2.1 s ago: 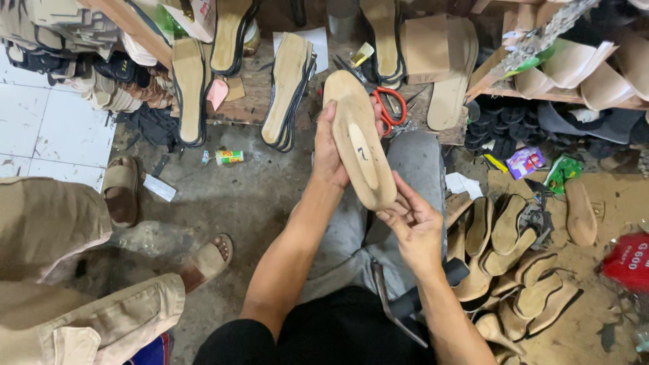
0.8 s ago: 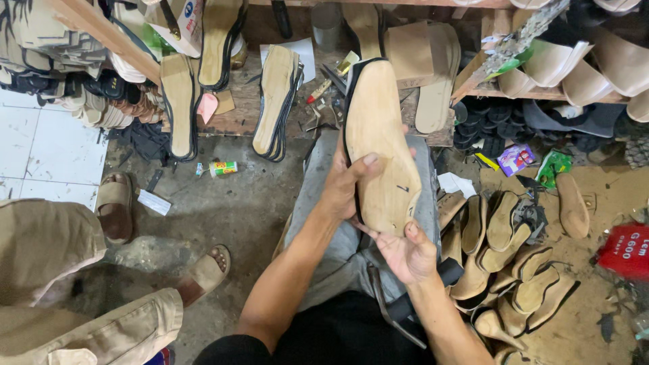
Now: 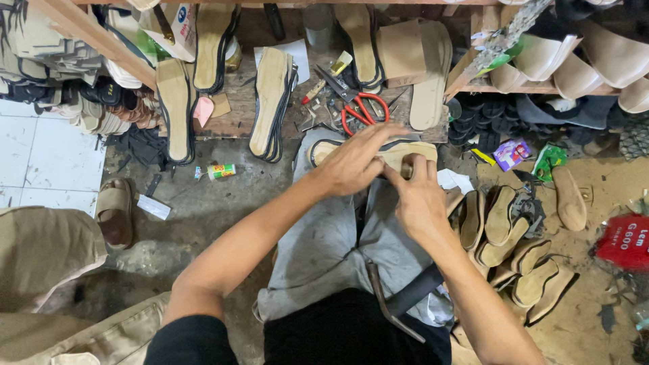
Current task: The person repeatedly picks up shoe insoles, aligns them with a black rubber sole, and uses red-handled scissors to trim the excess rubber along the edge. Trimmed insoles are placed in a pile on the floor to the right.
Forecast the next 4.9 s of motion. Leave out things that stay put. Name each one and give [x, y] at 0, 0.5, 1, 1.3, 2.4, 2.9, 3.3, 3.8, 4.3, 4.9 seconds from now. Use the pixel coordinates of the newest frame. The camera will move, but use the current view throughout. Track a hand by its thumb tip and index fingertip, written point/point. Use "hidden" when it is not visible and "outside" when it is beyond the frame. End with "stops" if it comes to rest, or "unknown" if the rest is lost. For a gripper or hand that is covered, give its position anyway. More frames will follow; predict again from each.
red-handled scissors: [353, 101] [353, 101] [351, 105] [339, 108] [335, 100] stops
black-handled cobbler's hammer: [406, 298] [406, 298] [406, 298] [406, 298] [406, 298] [406, 298] [406, 298] [406, 298] [405, 305] [426, 207]
left hand: [378, 159]/[400, 130] [366, 178]/[374, 160] [365, 182]/[374, 162] [367, 185]/[375, 164] unknown
right hand: [408, 198]/[383, 162] [409, 191]/[383, 169] [365, 111]/[361, 107] [364, 118]/[360, 111] [360, 111]/[356, 108] [360, 108]/[362, 104] [390, 103]/[394, 95] [380, 165]/[381, 159] [423, 314]/[403, 276] [414, 220]/[413, 215]

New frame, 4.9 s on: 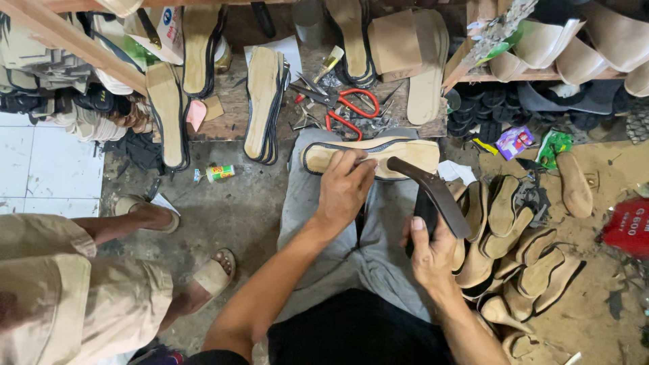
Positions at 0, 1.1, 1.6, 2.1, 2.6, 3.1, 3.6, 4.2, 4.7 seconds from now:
wooden wedge sole with black-edged insole: [373, 159] [372, 157] [373, 156] [379, 128] [351, 121] [361, 131] [335, 188] [331, 235] [333, 234]
red-handled scissors: [336, 103] [336, 103] [336, 103] [336, 103] [336, 103] [336, 103] [336, 103] [329, 101] [354, 205]
black-handled cobbler's hammer: [426, 205] [422, 202] [414, 219] [412, 305] stops
left hand: [374, 170]/[375, 160] [380, 172]/[370, 139] [369, 181]/[373, 147] [371, 160]/[367, 119] [332, 122]/[363, 105] [355, 154]/[366, 124] [325, 152]/[322, 136] [314, 189]/[318, 182] [321, 186]/[324, 176]
right hand: [415, 217]/[413, 212] [406, 209]/[405, 204] [408, 235]/[409, 225] [447, 231]/[446, 227] [389, 213]/[386, 197] [391, 209]/[380, 187] [368, 244]/[361, 210] [356, 118]/[351, 102] [370, 214]/[374, 202]

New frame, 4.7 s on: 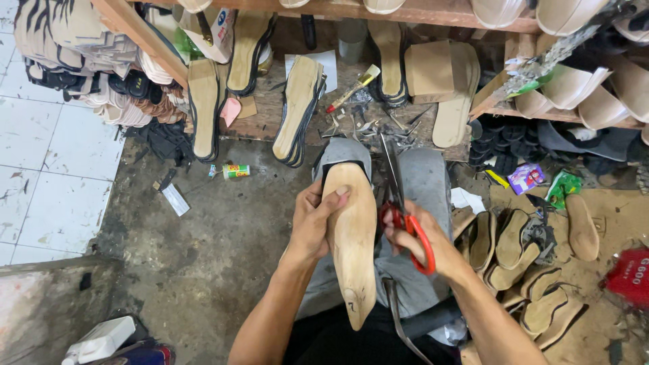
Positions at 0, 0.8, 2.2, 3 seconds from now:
wooden wedge sole with black-edged insole: [351, 241] [360, 259] [352, 262] [366, 257]
red-handled scissors: [400, 208] [415, 243] [447, 234] [433, 259]
left hand: [345, 193]/[348, 185] [368, 220]/[375, 207] [371, 234]/[377, 215] [364, 215]/[372, 199]
right hand: [387, 228]/[391, 217] [396, 240]/[412, 228] [424, 236]/[440, 228] [399, 248]/[417, 231]

